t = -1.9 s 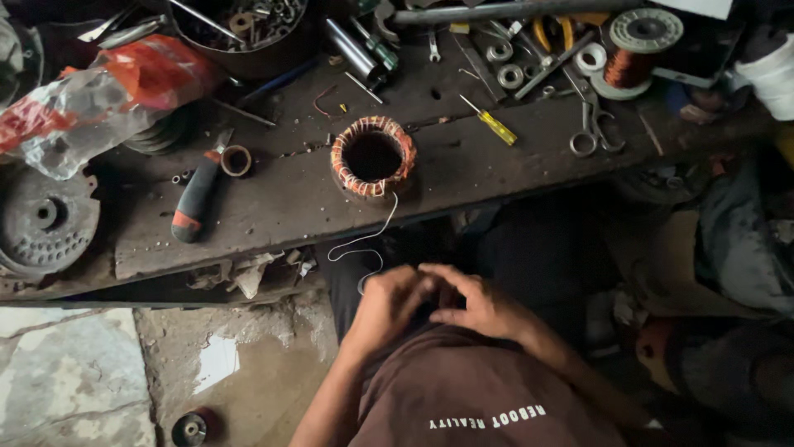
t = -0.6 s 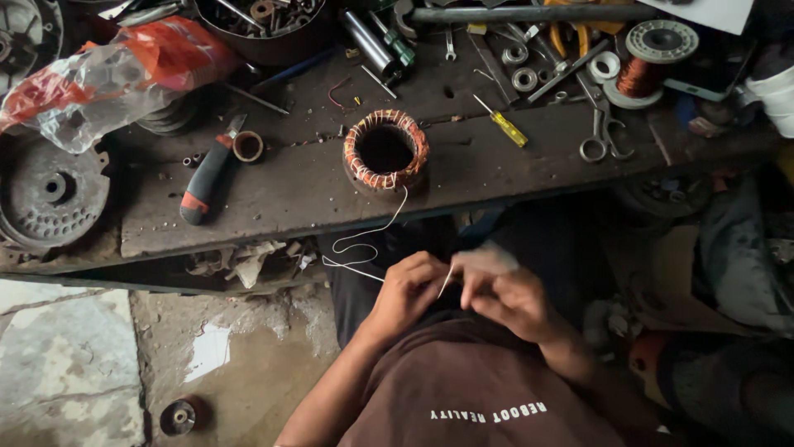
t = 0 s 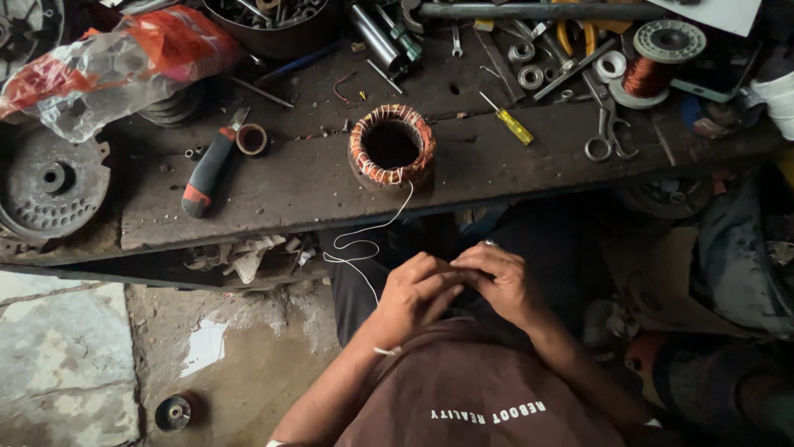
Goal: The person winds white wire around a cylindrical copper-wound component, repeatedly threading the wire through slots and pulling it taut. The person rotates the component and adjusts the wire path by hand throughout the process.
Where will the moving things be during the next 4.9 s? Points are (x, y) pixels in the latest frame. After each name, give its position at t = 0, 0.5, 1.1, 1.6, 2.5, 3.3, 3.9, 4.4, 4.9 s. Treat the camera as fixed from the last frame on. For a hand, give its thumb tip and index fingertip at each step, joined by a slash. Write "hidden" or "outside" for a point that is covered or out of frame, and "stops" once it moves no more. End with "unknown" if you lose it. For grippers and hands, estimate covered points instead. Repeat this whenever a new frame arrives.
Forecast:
copper-wound cylindrical stator: (392, 147) (392, 147) (392, 147) (380, 141) (378, 141) (380, 138) stops
white lacing wire: (357, 252) (358, 253) (398, 287) (406, 211) (384, 196) (394, 175) (395, 170) (399, 151) (398, 170)
left hand: (457, 289)/(461, 275) (441, 266)/(442, 255) (382, 187)/(333, 141) (390, 185)/(342, 122) (388, 182)/(340, 122) (389, 179)/(339, 121) (388, 178)/(339, 120) (396, 169)/(347, 123) (378, 157)/(359, 127)
right hand: (458, 271)/(456, 260) (450, 270)/(450, 260) (474, 234)/(475, 229) (410, 154)/(412, 144) (395, 147)/(389, 150) (394, 135)/(389, 134) stops

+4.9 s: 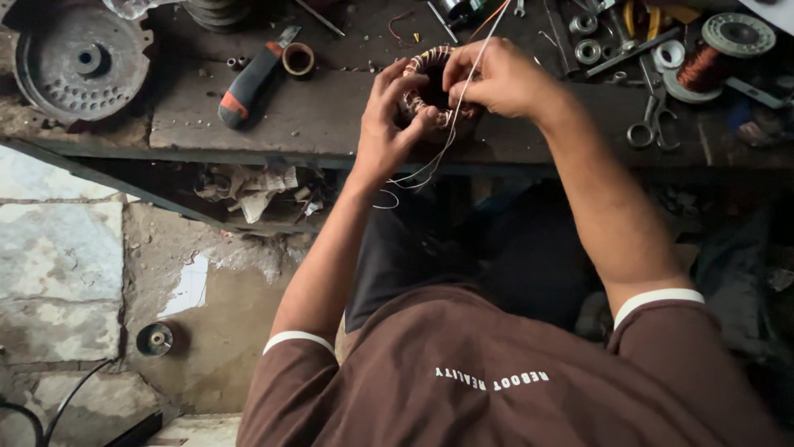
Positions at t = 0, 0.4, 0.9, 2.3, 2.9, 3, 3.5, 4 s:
copper-wound cylindrical stator: (442, 89) (444, 90) (447, 103) (483, 124) (470, 106) (466, 100) (448, 79) (448, 83)
white lacing wire: (452, 130) (454, 132) (526, 130) (535, 179) (513, 153) (479, 162) (442, 121) (437, 100)
left hand: (434, 113)/(421, 77) (437, 120)/(425, 96) (443, 147)/(428, 122) (475, 174)/(463, 158) (465, 155)/(451, 129) (462, 150)/(450, 119) (452, 132)/(434, 90) (444, 111)/(436, 94)
right hand: (455, 93)/(448, 89) (460, 99)/(454, 94) (470, 113)/(468, 107) (506, 160)/(500, 152) (484, 135)/(486, 132) (480, 126)/(481, 124) (486, 97)/(486, 88) (463, 142)/(468, 153)

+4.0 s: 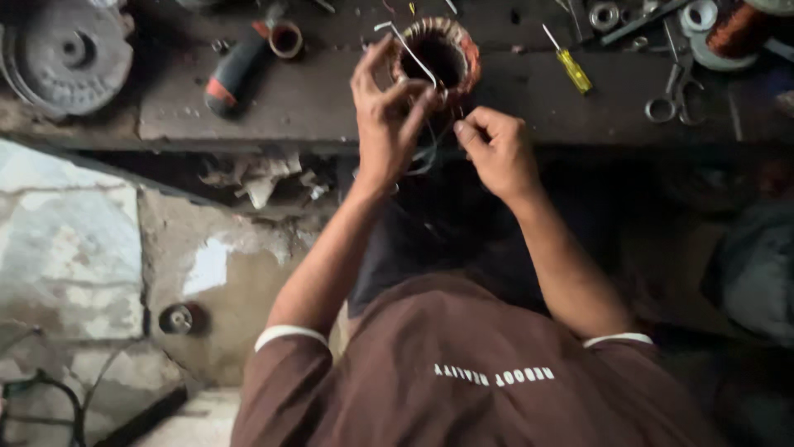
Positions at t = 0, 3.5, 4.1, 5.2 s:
copper-wound cylindrical stator: (437, 62) (464, 104) (464, 100) (455, 81)
white lacing wire: (428, 81) (548, 201) (501, 222) (565, 184)
left hand: (435, 94)/(425, 75) (464, 122)/(460, 96) (464, 120)/(467, 104) (457, 109)/(455, 92)
right hand: (458, 126)/(463, 138) (656, 269)/(644, 285) (552, 306)/(557, 314) (617, 242)/(624, 257)

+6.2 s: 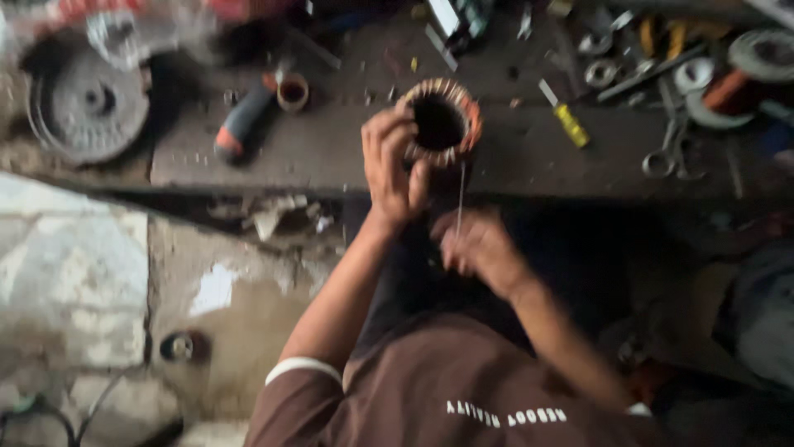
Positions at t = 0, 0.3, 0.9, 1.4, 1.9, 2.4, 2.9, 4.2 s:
white lacing wire: (462, 205) (489, 217) (474, 209) (466, 224) (479, 222) (476, 235) (516, 275) (526, 253)
left hand: (427, 159)/(413, 126) (430, 150)/(415, 119) (443, 152)/(368, 122) (468, 160)/(432, 100) (471, 159)/(435, 98) (494, 283)/(471, 241) (485, 310)/(486, 316) (441, 233)/(452, 247)
right hand: (442, 243)/(438, 234) (468, 294)/(456, 280) (472, 250)/(470, 258) (458, 291)/(476, 284) (485, 261)/(492, 280) (480, 314)/(473, 302) (538, 266)/(533, 264) (665, 266)/(649, 265)

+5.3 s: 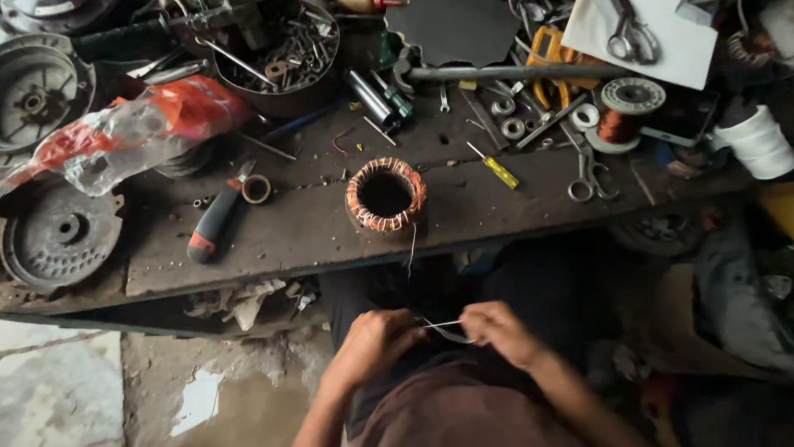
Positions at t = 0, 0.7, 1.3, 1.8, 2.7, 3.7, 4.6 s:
white lacing wire: (442, 325) (481, 289) (462, 316) (460, 315) (478, 320) (447, 207) (433, 196)
left hand: (419, 329)/(409, 328) (417, 317)/(403, 321) (438, 326)/(439, 321) (451, 327)/(455, 324) (449, 300)/(452, 300) (401, 220)/(360, 176) (402, 222)/(359, 176)
right hand: (465, 315)/(475, 333) (496, 297)/(501, 286) (493, 303)/(498, 323) (520, 295)/(507, 311) (456, 301)/(454, 295) (409, 174)/(412, 165) (402, 179)/(401, 176)

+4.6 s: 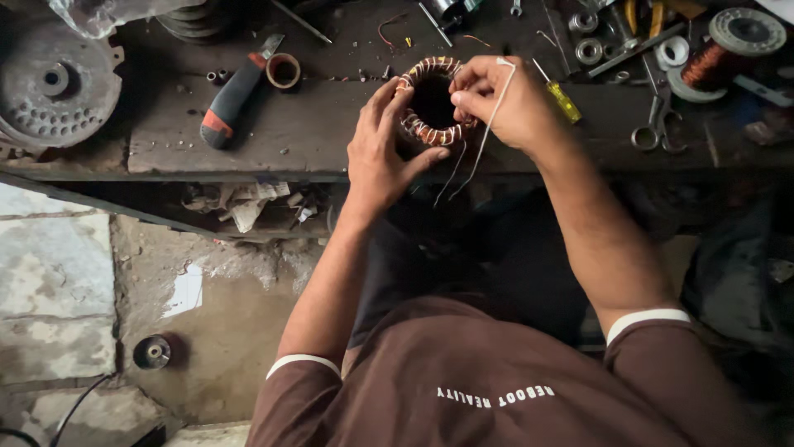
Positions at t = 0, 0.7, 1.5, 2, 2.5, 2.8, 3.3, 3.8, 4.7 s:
copper-wound cylindrical stator: (438, 102) (435, 100) (443, 104) (472, 125) (475, 134) (481, 136) (481, 138) (481, 133) (477, 130)
white lacing wire: (489, 127) (474, 128) (478, 156) (475, 220) (491, 231) (493, 232) (484, 227) (481, 230) (468, 230)
left hand: (446, 153)/(406, 85) (441, 149)/(413, 90) (432, 109)/(404, 76) (457, 148)/(437, 76) (462, 165)/(438, 74) (470, 171)/(451, 83) stops
right hand: (455, 99)/(454, 95) (452, 96)/(454, 94) (459, 111)/(464, 106) (482, 159)/(489, 155) (511, 168)/(518, 163) (505, 170)/(509, 164) (492, 173)/(494, 171) (487, 163)/(488, 163) (469, 162)/(476, 155)

